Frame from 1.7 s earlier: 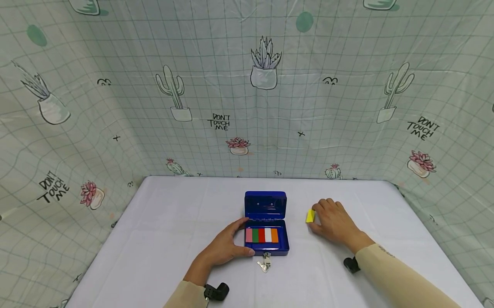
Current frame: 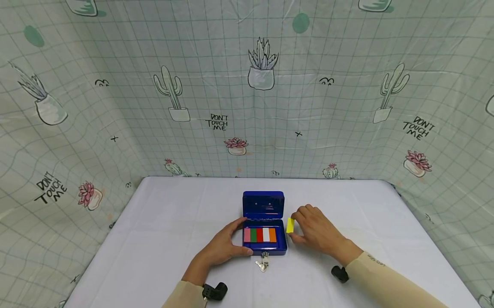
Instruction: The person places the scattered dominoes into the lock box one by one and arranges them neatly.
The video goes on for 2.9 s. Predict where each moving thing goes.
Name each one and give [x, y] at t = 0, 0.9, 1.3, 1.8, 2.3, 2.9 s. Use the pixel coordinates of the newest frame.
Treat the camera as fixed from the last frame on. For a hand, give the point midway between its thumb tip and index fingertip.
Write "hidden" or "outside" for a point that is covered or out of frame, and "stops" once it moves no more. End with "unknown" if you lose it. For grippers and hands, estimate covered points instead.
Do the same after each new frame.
yellow domino: [290, 226] [280, 229] [280, 229] [278, 230] stops
right hand: [292, 225] [282, 228] [282, 228] [281, 231] stops

